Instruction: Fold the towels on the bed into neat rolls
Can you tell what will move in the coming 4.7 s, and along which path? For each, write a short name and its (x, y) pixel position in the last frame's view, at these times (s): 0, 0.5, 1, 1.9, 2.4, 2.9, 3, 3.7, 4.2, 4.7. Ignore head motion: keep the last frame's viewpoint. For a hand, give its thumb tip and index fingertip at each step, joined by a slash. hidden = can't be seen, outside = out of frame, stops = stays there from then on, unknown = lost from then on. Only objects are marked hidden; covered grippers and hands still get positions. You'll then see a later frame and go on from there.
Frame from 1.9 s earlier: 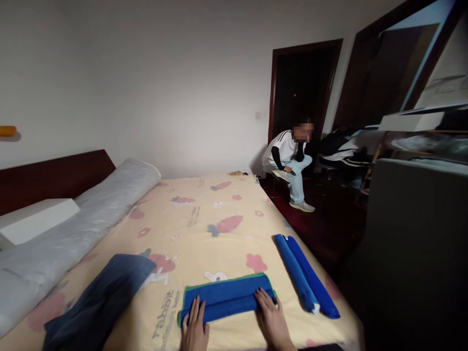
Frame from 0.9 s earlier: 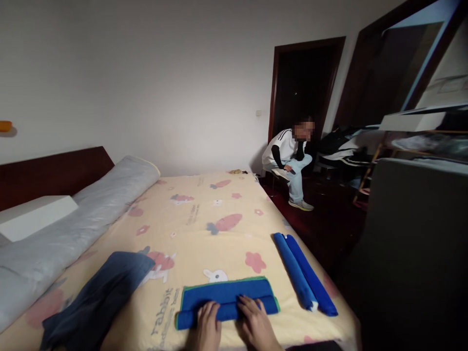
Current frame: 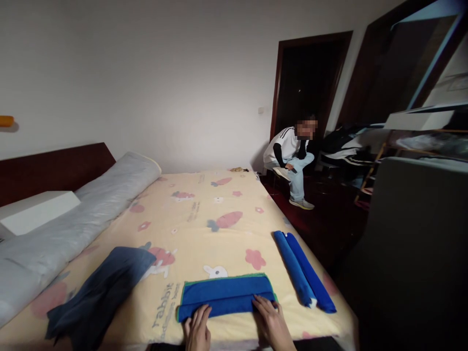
blue towel with green trim: (227, 296) (226, 289) (225, 287) (224, 289) (225, 282) stops
left hand: (199, 332)/(211, 308) (200, 293)/(205, 290) (213, 292)/(217, 282) (189, 305)/(195, 288) (188, 294)/(194, 282) (196, 291)/(200, 280) (207, 290)/(210, 277) (218, 295)/(221, 273) (201, 297)/(203, 275) (201, 296)/(203, 276)
right hand: (265, 320)/(250, 302) (257, 289)/(250, 283) (239, 298)/(233, 282) (261, 296)/(257, 279) (263, 283)/(255, 272) (252, 285)/(245, 271) (241, 288)/(234, 273) (234, 294)/(226, 275) (248, 291)/(244, 270) (251, 290)/(247, 268)

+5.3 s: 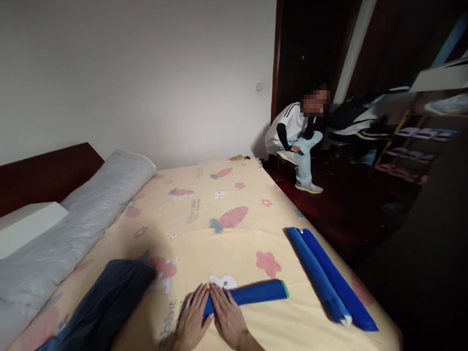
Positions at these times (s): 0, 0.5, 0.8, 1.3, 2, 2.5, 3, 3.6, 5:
blue towel with green trim: (236, 296) (239, 295) (237, 296) (236, 296) (238, 296) (234, 291) (231, 285) (256, 308) (321, 221)
left hand: (209, 313)/(210, 290) (211, 315)/(211, 290) (205, 304)/(207, 285) (206, 304)/(208, 287) (209, 312)/(207, 287) unknown
right hand: (218, 313)/(209, 291) (218, 315)/(216, 288) (227, 311)/(227, 283) (253, 301)/(249, 277) (270, 298)/(262, 274) (281, 290)/(267, 272) (274, 270)/(265, 263) (267, 305)/(263, 296) (362, 232)/(345, 223)

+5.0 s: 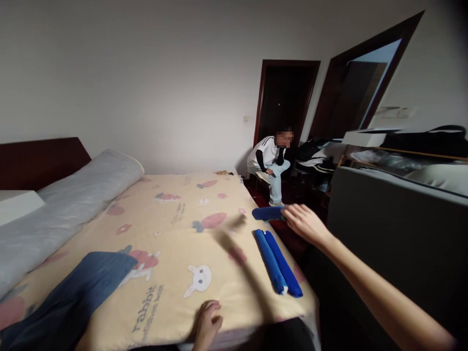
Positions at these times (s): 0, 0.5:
blue towel with green trim: (269, 213) (274, 255)
right hand: (288, 218)/(282, 214) (301, 299)/(288, 295)

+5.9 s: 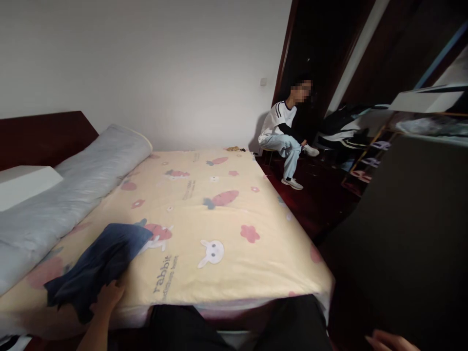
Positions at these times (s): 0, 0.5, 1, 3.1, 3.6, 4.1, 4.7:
gray-blue towel: (99, 265) (98, 266) (106, 269) (223, 265) (218, 265) (223, 265) (224, 269)
left hand: (120, 283)/(118, 282) (106, 279)/(100, 277) (163, 229)/(165, 231) unknown

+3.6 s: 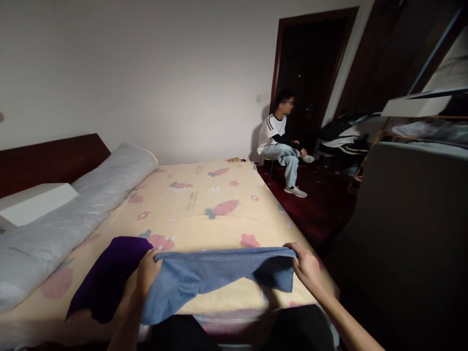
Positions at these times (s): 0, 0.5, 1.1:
left hand: (160, 256)/(162, 257) (145, 257)/(144, 255) (143, 261)/(142, 259)
right hand: (293, 258)/(283, 250) (308, 251)/(303, 247) (299, 256)/(302, 260)

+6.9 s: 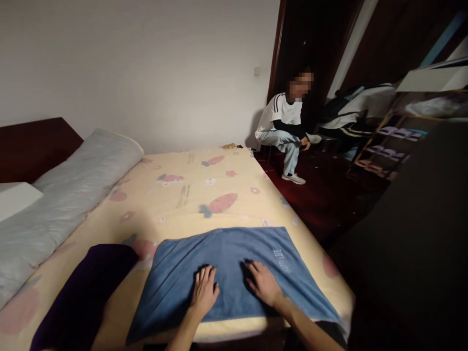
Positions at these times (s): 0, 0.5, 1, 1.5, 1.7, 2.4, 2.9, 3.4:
left hand: (212, 283)/(215, 269) (174, 250)/(173, 241) (186, 247)/(182, 235) (211, 250)/(208, 237) (208, 250)/(206, 238) (201, 274)/(201, 259) (214, 281)/(217, 265) (197, 288)/(188, 273)
right hand: (252, 281)/(246, 270) (273, 236)/(273, 229) (262, 238)/(264, 227) (240, 242)/(242, 232) (243, 244)/(244, 234) (251, 270)/(251, 254) (239, 276)/(236, 261) (260, 278)/(266, 264)

